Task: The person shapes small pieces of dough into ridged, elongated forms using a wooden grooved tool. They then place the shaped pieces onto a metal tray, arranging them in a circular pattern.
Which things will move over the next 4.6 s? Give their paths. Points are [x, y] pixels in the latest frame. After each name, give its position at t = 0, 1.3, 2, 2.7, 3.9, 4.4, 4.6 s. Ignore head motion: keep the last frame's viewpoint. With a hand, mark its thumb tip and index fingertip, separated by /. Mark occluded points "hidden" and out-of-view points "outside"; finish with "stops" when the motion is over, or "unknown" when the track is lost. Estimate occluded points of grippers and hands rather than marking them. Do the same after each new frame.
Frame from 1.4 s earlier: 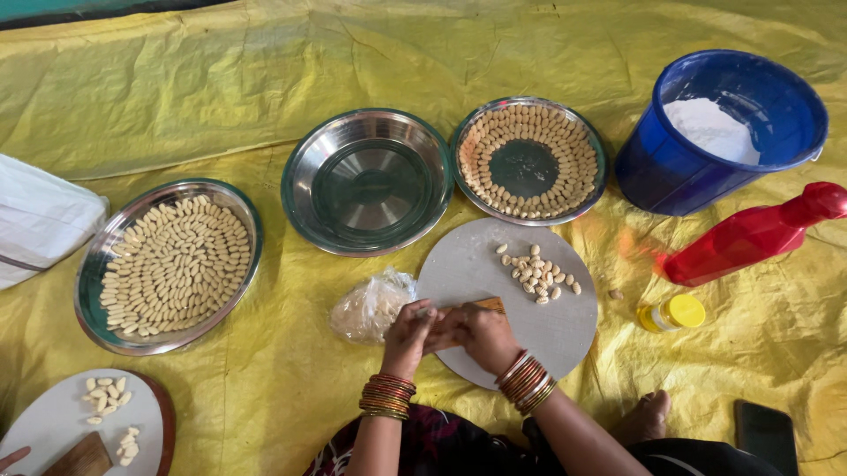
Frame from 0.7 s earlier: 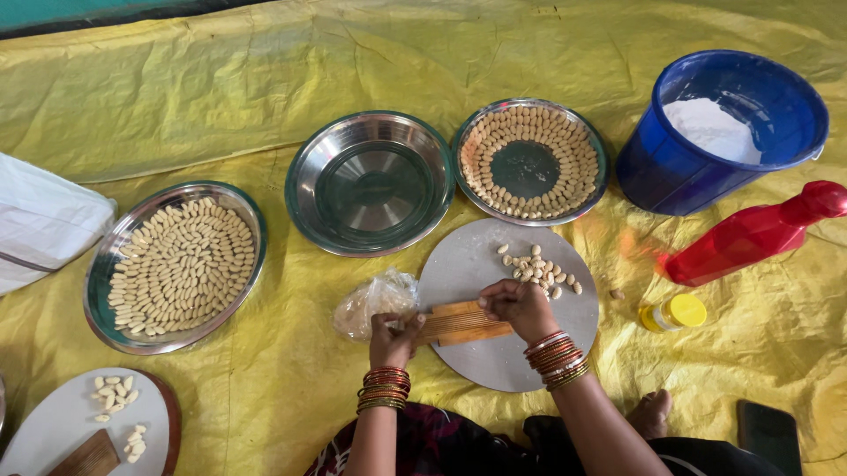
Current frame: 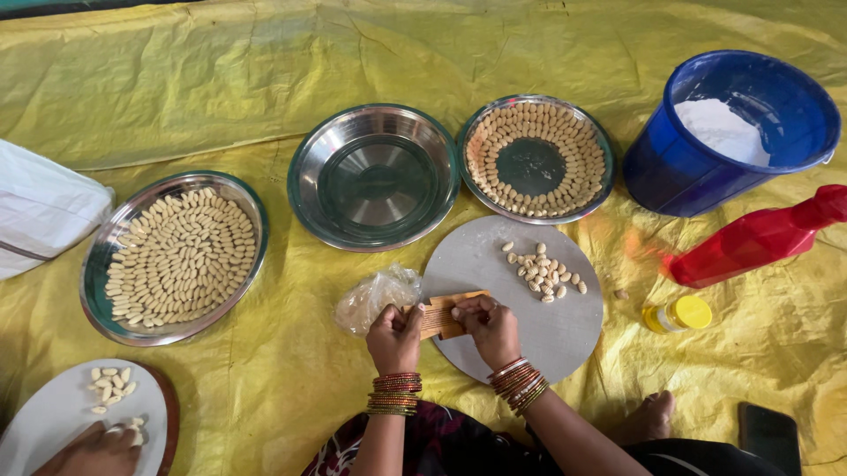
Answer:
grooved wooden tool: [438, 317] [444, 316] [442, 318] [458, 318] [462, 328] [492, 318] [497, 320]
small dough piece: hidden [475, 309] [475, 307] [533, 281] hidden hidden hidden
left hand: [420, 305]/[408, 331] [418, 304]/[407, 328] [414, 305]/[402, 330] [421, 313]/[406, 337] [418, 317]/[409, 308] [475, 341]/[464, 314] [485, 348]/[476, 318]
right hand: [458, 313]/[461, 309] [479, 307]/[485, 306] [477, 309]/[476, 303] [535, 287]/[537, 282] [483, 312]/[489, 293] [525, 271]/[535, 252] [581, 233]/[591, 226]

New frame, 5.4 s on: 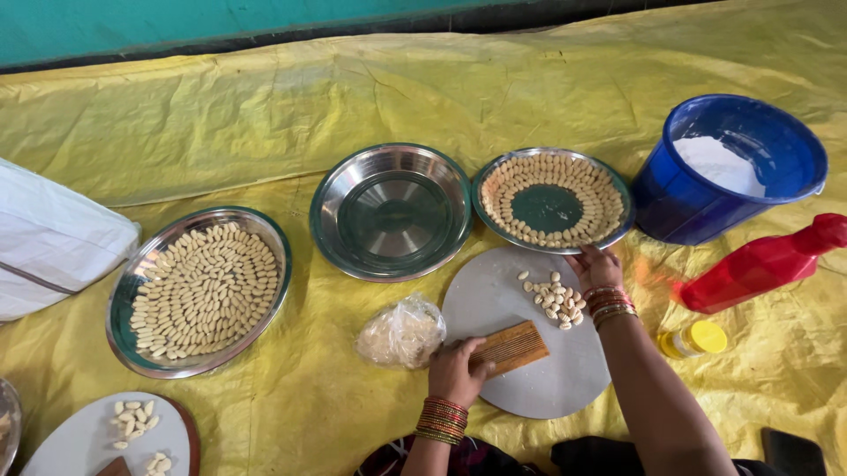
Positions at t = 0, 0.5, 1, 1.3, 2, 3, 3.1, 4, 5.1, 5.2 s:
grooved wooden tool: [507, 350] [492, 361] hidden hidden hidden hidden hidden hidden hidden hidden
steel tray with ring of dough pieces: [552, 200] [523, 240] [451, 342] [443, 350] [443, 342] [437, 347] stops
small dough piece: hidden hidden hidden hidden [585, 308] [453, 366] [456, 369] [461, 375] stops
left hand: [491, 364]/[482, 340] [430, 325]/[435, 324] [358, 344]/[351, 342] [356, 352]/[340, 355] [360, 343]/[346, 343] [367, 340]/[345, 335] [366, 340]/[343, 335] [364, 338]/[342, 334] [369, 339]/[354, 333] [371, 339]/[355, 334]
right hand: [587, 245]/[583, 236] [590, 296]/[586, 281] [532, 377]/[524, 362] [525, 387]/[521, 379] [589, 313]/[596, 306] [458, 358]/[452, 359] [459, 358]/[457, 360] [468, 361]/[455, 370] [602, 309]/[600, 298] [597, 309]/[594, 297]

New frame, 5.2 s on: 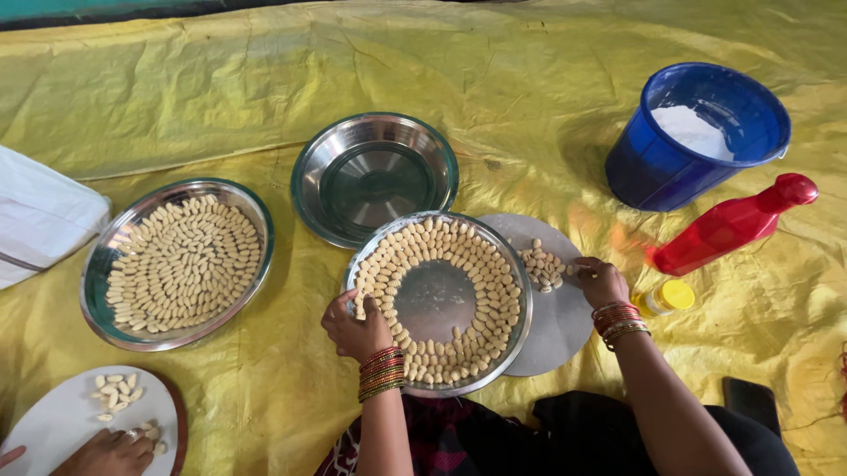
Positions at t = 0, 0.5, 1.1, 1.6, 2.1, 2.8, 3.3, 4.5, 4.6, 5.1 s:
small dough piece: [570, 270] [526, 292] [463, 325] [459, 331] [458, 333] [457, 331] [457, 331] hidden hidden hidden
right hand: [580, 274]/[577, 263] [570, 267]/[572, 263] [464, 321]/[462, 318] [462, 317]/[459, 323] [460, 322]/[457, 326] [569, 281]/[570, 278] [574, 269]/[579, 262] [468, 316]/[464, 314] [469, 314]/[464, 317] [527, 253]/[523, 247]

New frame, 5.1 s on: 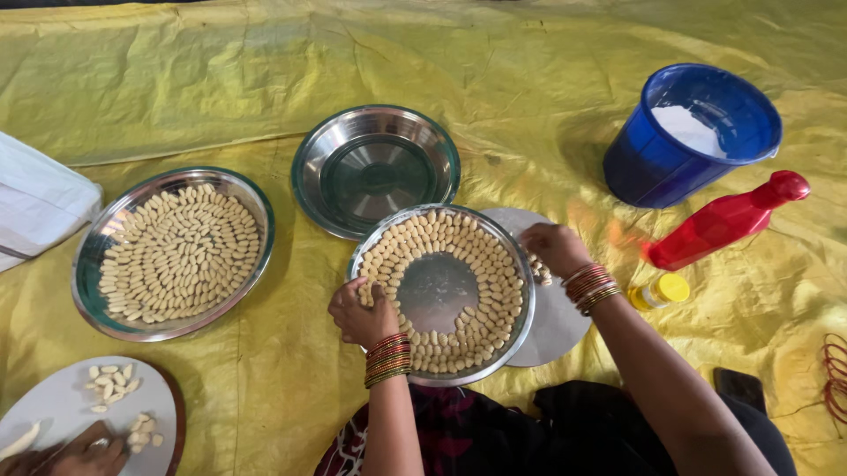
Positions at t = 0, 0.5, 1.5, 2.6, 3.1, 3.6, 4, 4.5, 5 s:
right hand: [527, 245]/[522, 239] [563, 262]/[564, 257] [565, 246]/[567, 240] [471, 296]/[468, 300] [543, 238]/[543, 234] [560, 259]/[564, 253] [565, 238]/[565, 229] [477, 282]/[470, 283] [475, 285]/[471, 292]

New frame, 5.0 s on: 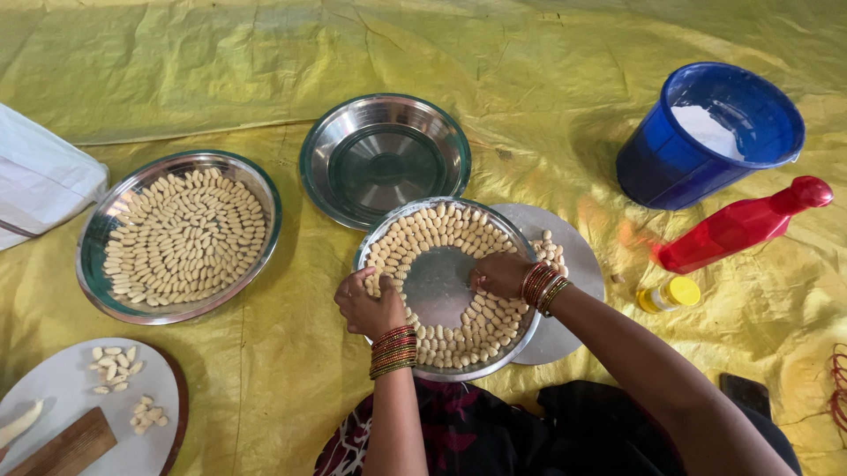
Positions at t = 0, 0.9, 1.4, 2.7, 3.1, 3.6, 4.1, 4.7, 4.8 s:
right hand: [483, 282]/[477, 289] [569, 259]/[570, 261] [571, 262]/[578, 258] [478, 275]/[476, 274] [476, 277]/[474, 280] [495, 246]/[489, 246] [568, 258]/[570, 254] stops

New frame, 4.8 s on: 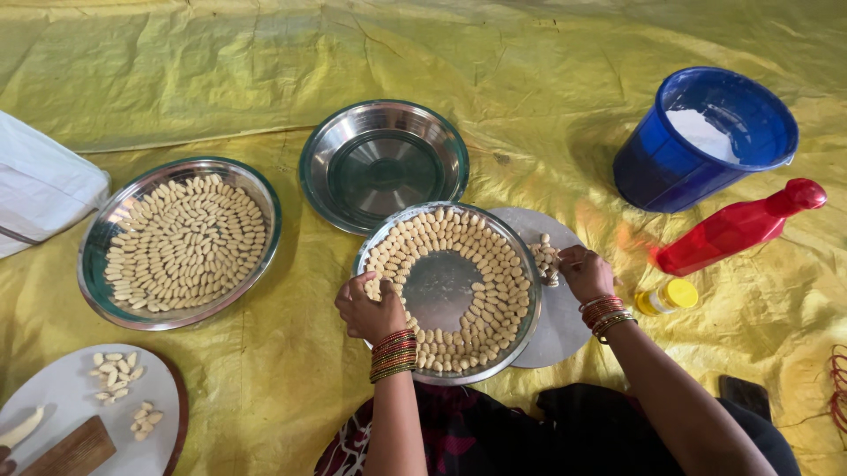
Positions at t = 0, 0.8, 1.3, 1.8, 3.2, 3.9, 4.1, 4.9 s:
left hand: [387, 284]/[373, 278] [387, 282]/[373, 278] [387, 284]/[374, 280] [388, 283]/[374, 279] [452, 316]/[458, 303] [462, 312]/[457, 299] [431, 280]/[425, 276] [392, 270]/[389, 265]
right hand: [562, 265]/[563, 256] [503, 274]/[497, 271] [453, 319]/[454, 326] [455, 316]/[454, 321] [559, 281]/[564, 283] [560, 279]/[562, 279] [569, 268]/[566, 263] [453, 316]/[447, 320]

